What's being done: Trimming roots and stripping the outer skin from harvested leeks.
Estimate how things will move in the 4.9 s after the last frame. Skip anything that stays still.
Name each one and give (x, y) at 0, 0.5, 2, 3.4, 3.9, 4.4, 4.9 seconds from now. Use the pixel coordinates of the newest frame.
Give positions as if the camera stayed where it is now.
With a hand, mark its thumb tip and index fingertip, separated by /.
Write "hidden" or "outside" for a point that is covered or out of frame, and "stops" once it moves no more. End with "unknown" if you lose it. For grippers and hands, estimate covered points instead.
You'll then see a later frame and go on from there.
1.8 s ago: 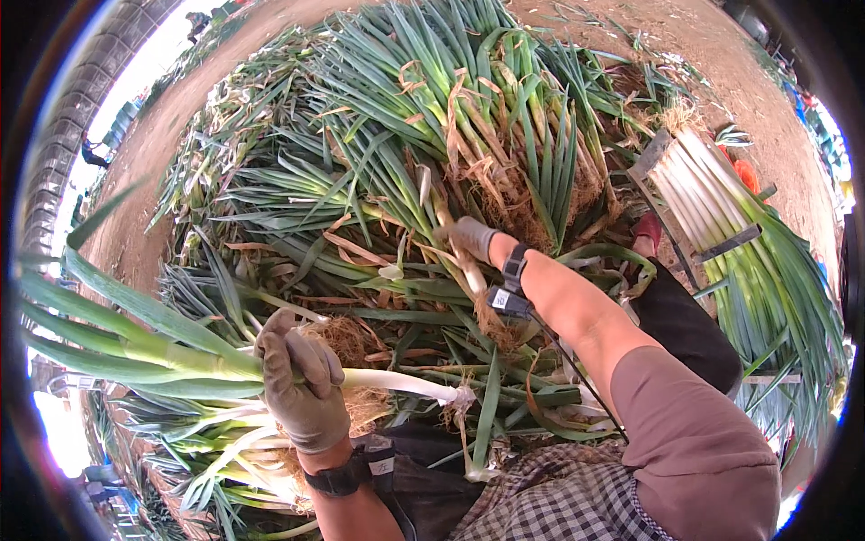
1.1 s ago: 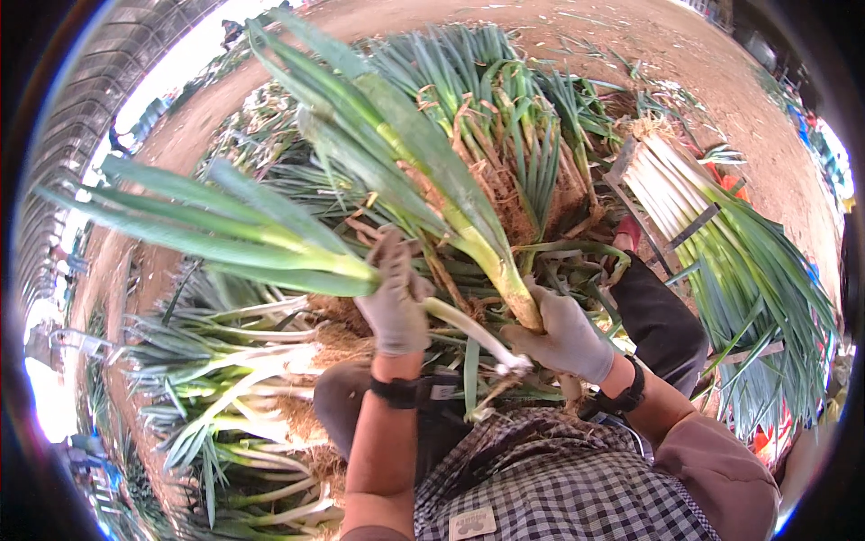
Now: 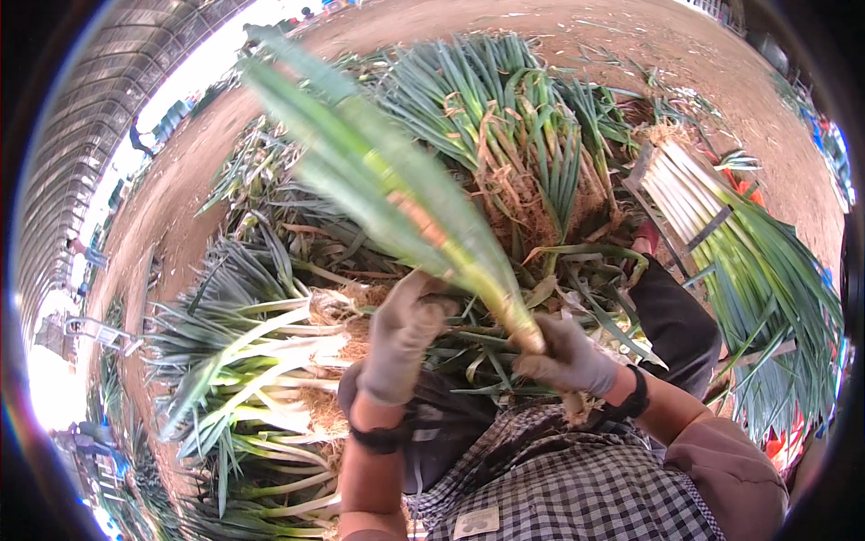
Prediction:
large leek with green leaves: (432, 230) (409, 268) (426, 215) (428, 202) (443, 243) (457, 276) (453, 303)
left hand: (430, 300)/(425, 276) (461, 309)/(465, 284) (438, 234)/(461, 230) (417, 256)/(436, 265) (330, 257)/(352, 259) (457, 274)/(474, 263) (438, 283)/(470, 289)
right hand: (518, 366)/(515, 335) (524, 299)/(518, 302) (556, 344)/(525, 362) (568, 327)/(571, 313) (580, 350)/(590, 330) (538, 351)/(534, 315) (544, 348)/(541, 334)

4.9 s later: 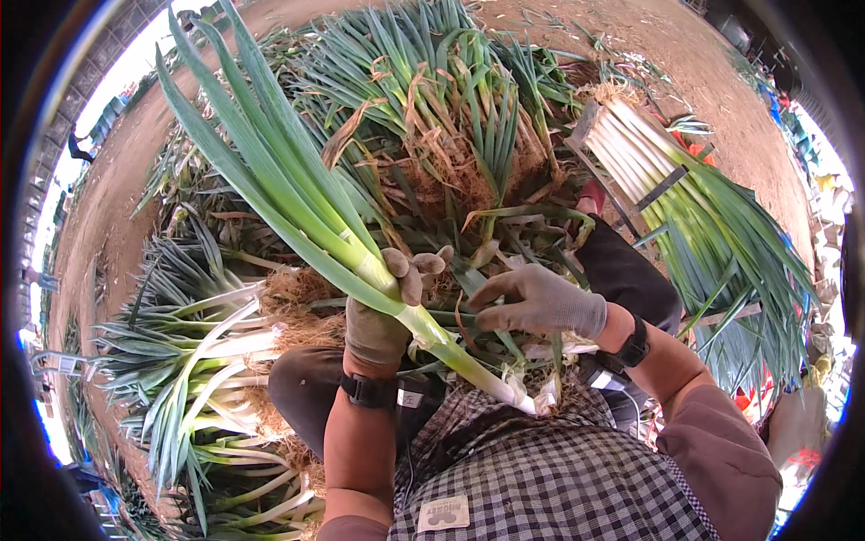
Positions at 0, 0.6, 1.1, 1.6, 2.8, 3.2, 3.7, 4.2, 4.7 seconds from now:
large leek with green leaves: (378, 284) (394, 295) (415, 247) (419, 265) (420, 276) (325, 332) (356, 326) (366, 316) (317, 321)
leek outer skin: hidden hidden hidden (553, 380) hidden (494, 416) (521, 404) (495, 383) (586, 373)
left hand: (359, 263)/(397, 267) (367, 280)/(426, 299) (403, 248)/(435, 242) (392, 252)/(425, 245) (428, 286)/(476, 259) (239, 286)/(293, 245) (282, 277)/(329, 254) (274, 278)/(306, 263) (244, 291)/(270, 281)
right hand: (489, 324)/(485, 308) (438, 371)/(438, 375) (470, 331)/(483, 302) (582, 363)/(589, 357) (509, 372)/(482, 361) (501, 387)/(457, 424) (538, 363)/(472, 401) (499, 311)/(436, 353) (660, 372)/(643, 390)

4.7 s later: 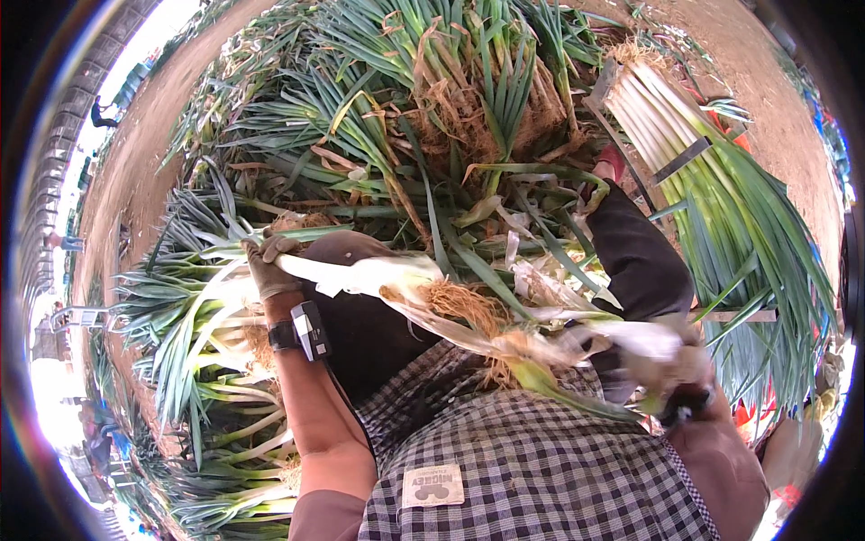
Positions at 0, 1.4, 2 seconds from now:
large leek with green leaves: (304, 268) (286, 258) hidden
leek outer skin: (554, 345) hidden (496, 306)
left hand: (238, 239)/(262, 229) (224, 222)/(245, 226) (155, 332)/(160, 333)
right hand: (631, 360)/(611, 376) (493, 314)/(509, 272) (437, 216)/(451, 209)

